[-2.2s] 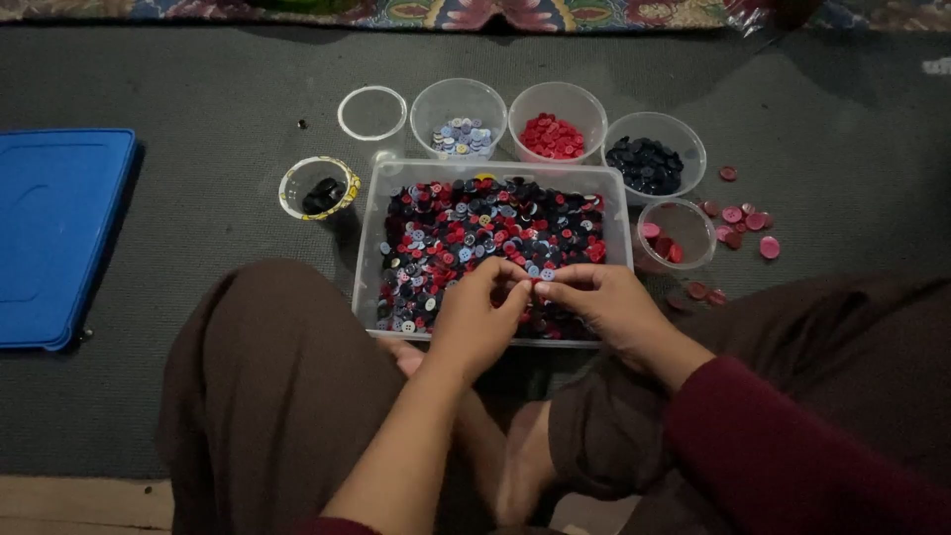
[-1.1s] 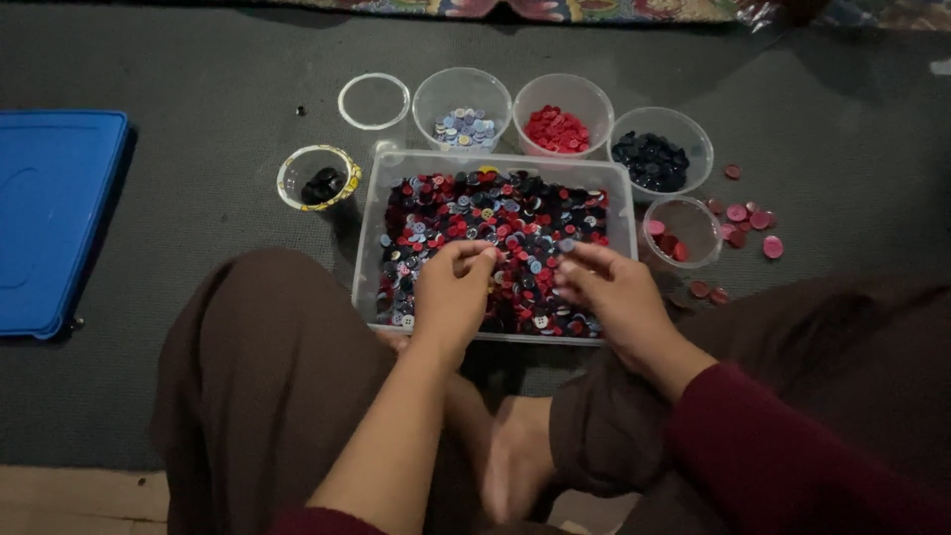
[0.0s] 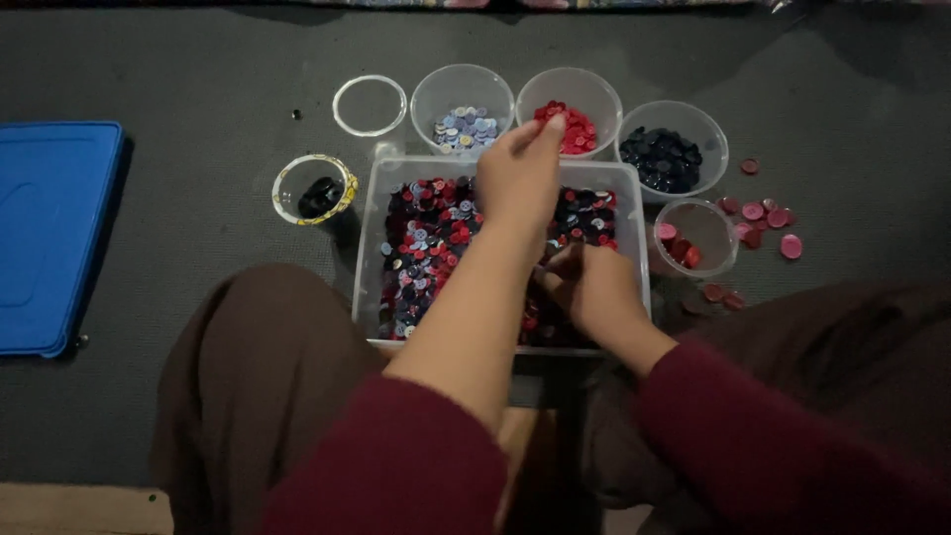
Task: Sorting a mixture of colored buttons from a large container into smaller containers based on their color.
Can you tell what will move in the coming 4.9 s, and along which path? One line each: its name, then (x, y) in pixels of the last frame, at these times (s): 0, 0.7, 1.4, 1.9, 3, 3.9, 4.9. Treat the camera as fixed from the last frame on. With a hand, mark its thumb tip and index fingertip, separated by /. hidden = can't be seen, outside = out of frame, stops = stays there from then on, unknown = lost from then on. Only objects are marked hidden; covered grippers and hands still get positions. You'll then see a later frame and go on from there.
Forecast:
handful of mixed buttons: hidden hidden (524, 297) (539, 262) hidden hidden hidden
left hand: (562, 123)/(542, 131) (483, 285)/(479, 278) (526, 328)/(452, 259) (536, 293)/(517, 268) (478, 274)/(476, 258) (483, 261)/(478, 263) (537, 272)/(539, 266)
right hand: (549, 280)/(551, 267) (527, 190)/(518, 187) (536, 321)/(558, 277) (525, 317)/(542, 264) (562, 308)/(552, 284) (501, 259)/(495, 236) (551, 280)/(555, 273)

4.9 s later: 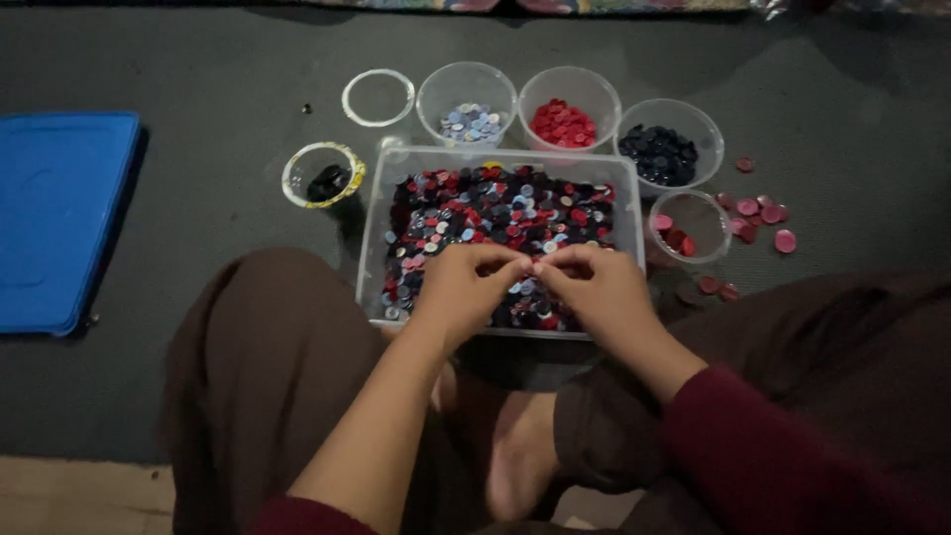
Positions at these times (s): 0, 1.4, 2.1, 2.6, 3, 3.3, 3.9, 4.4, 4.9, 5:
left hand: (521, 266)/(524, 261) (492, 264)/(494, 264) (538, 158)/(540, 168) (520, 293)/(508, 275) (513, 276)/(510, 272) (509, 269)/(514, 260) (516, 266)/(517, 260) (529, 271)/(530, 264) (531, 279)/(536, 279) (527, 279)/(529, 279)
right hand: (536, 274)/(540, 268) (566, 173)/(561, 183) (550, 283)/(543, 264) (546, 291)/(554, 260) (544, 276)/(542, 264) (550, 268)/(545, 263) (579, 251)/(561, 247) (560, 267)/(554, 257) (551, 287)/(548, 276) (552, 281)/(553, 272)

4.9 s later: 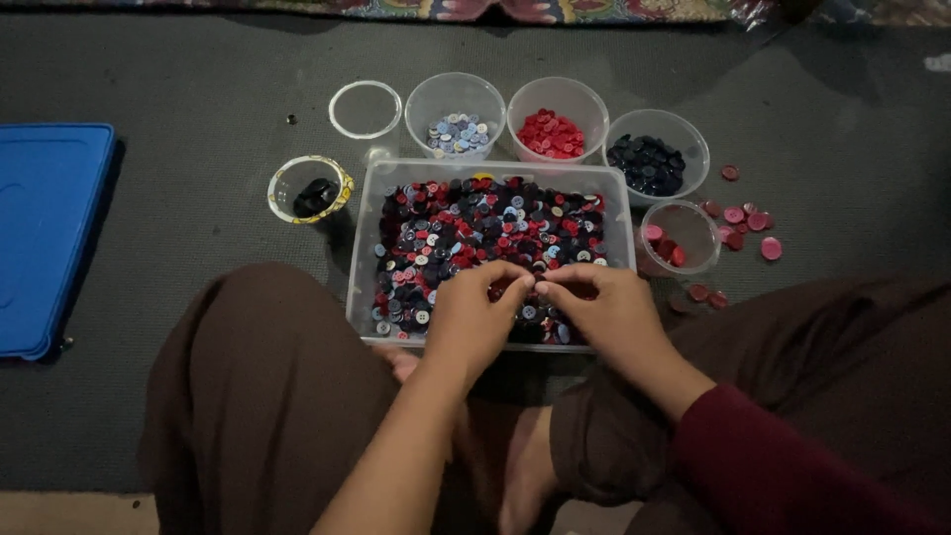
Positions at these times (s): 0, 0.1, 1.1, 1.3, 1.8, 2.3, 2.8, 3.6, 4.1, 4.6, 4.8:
red button: hidden hidden hidden hidden hidden (533, 247) (534, 251) (529, 259) (560, 263) hidden hidden
left hand: (526, 284)/(531, 283) (522, 284)/(524, 283) (493, 297)/(496, 281) (507, 308)/(502, 284) (524, 276)/(519, 264) (534, 266)/(528, 252) (537, 269)/(529, 254) (523, 269)/(517, 258) (501, 256)/(498, 253) (513, 268)/(500, 263) (510, 270)/(501, 261)
right hand: (546, 292)/(542, 281) (546, 286)/(547, 276) (532, 318)/(543, 281) (539, 326)/(544, 301) (547, 274)/(552, 267) (544, 265)/(547, 238) (538, 263)/(540, 246) (533, 280)/(532, 258) (554, 271)/(556, 270) (562, 156)/(566, 157) (517, 274)/(518, 263)

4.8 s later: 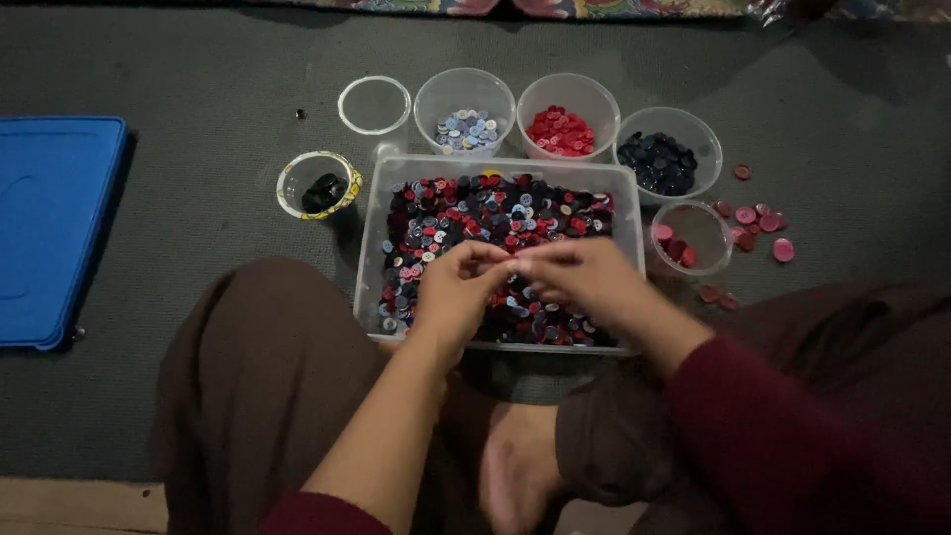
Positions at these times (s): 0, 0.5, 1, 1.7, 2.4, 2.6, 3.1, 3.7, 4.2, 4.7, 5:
left hand: (517, 268)/(507, 259) (522, 278)/(514, 263) (472, 272)/(431, 243) (491, 260)/(497, 249) (536, 276)/(528, 251) (526, 275)/(525, 258) (518, 256)/(515, 260) (568, 142)/(558, 155) (508, 289)/(511, 284) (545, 271)/(536, 261) (549, 280)/(548, 261)
right hand: (524, 272)/(524, 261) (552, 238)/(554, 252) (535, 248)/(553, 223) (535, 273)/(533, 259) (550, 254)/(536, 247) (548, 258)/(536, 256) (547, 283)/(535, 257) (558, 295)/(562, 264) (556, 303)/(554, 290) (566, 263)/(562, 260) (559, 270)/(551, 266)

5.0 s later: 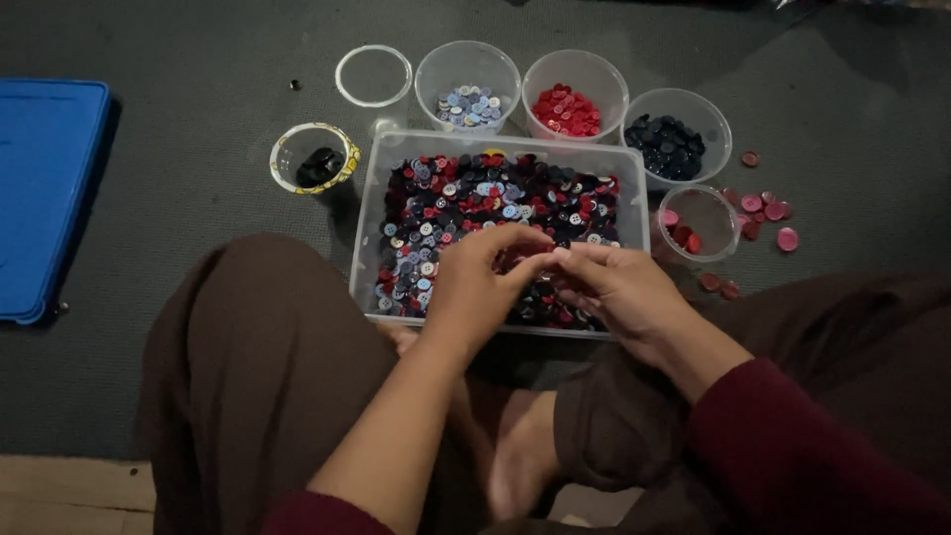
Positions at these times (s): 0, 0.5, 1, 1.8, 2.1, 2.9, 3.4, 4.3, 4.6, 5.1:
black button: hidden hidden hidden hidden hidden (545, 248) (518, 239) (545, 259) hidden hidden
left hand: (551, 265)/(549, 246) (551, 253)/(549, 238) (547, 253)/(536, 240) (541, 205)/(540, 213) (560, 173)/(548, 166) (535, 252)/(534, 241) (505, 242)/(513, 227) (537, 264)/(547, 262) (522, 235)/(530, 245) (565, 213)/(557, 198)
right hand: (561, 255)/(551, 251) (555, 227)/(533, 220) (568, 237)/(549, 224) (609, 213)/(588, 217) (585, 250)/(580, 237) (571, 253)/(571, 239) (572, 257)/(568, 233) (576, 261)/(574, 242) (594, 243)/(593, 231) (691, 145)/(671, 155)

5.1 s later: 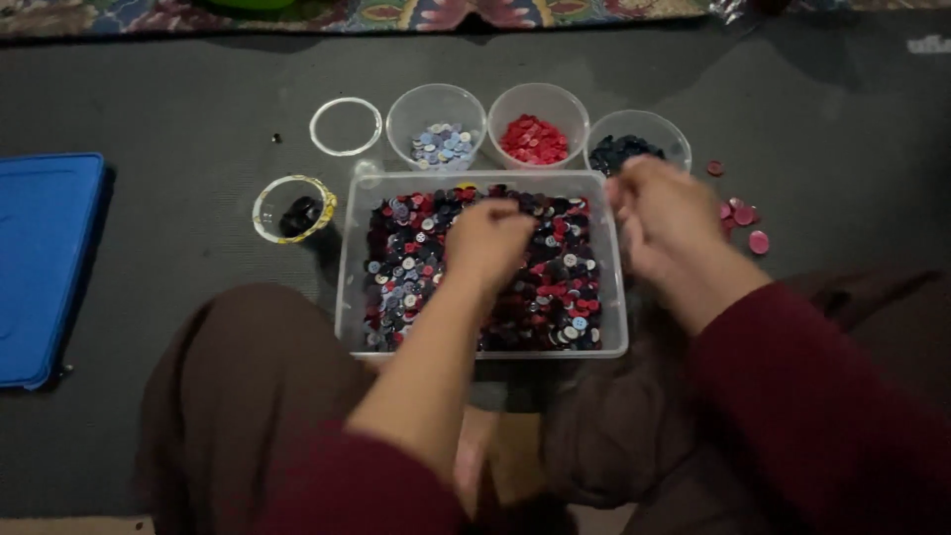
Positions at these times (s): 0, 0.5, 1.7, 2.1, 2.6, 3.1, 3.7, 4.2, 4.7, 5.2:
dark navy button: hidden hidden hidden hidden hidden (481, 255) (485, 257) (483, 258) (512, 258) hidden
black button: hidden hidden hidden hidden hidden (517, 252) (522, 249) (515, 264) (538, 227) hidden
left hand: (529, 234)/(522, 220) (473, 313)/(474, 309) (492, 280)/(488, 268) (461, 305)/(450, 289) (465, 296)/(464, 292) (477, 267)/(474, 259) (482, 272)/(477, 263) (482, 268)/(478, 260) (511, 270)/(511, 266) (600, 127)/(592, 127)
right hand: (634, 159)/(617, 170) (511, 331)/(511, 312) (506, 279)/(503, 273) (600, 149)/(596, 174) (516, 321)/(517, 302) (522, 257)/(521, 243) (516, 254)/(516, 238) (522, 262)/(521, 261) (543, 230)/(537, 233) (582, 218)/(568, 211)

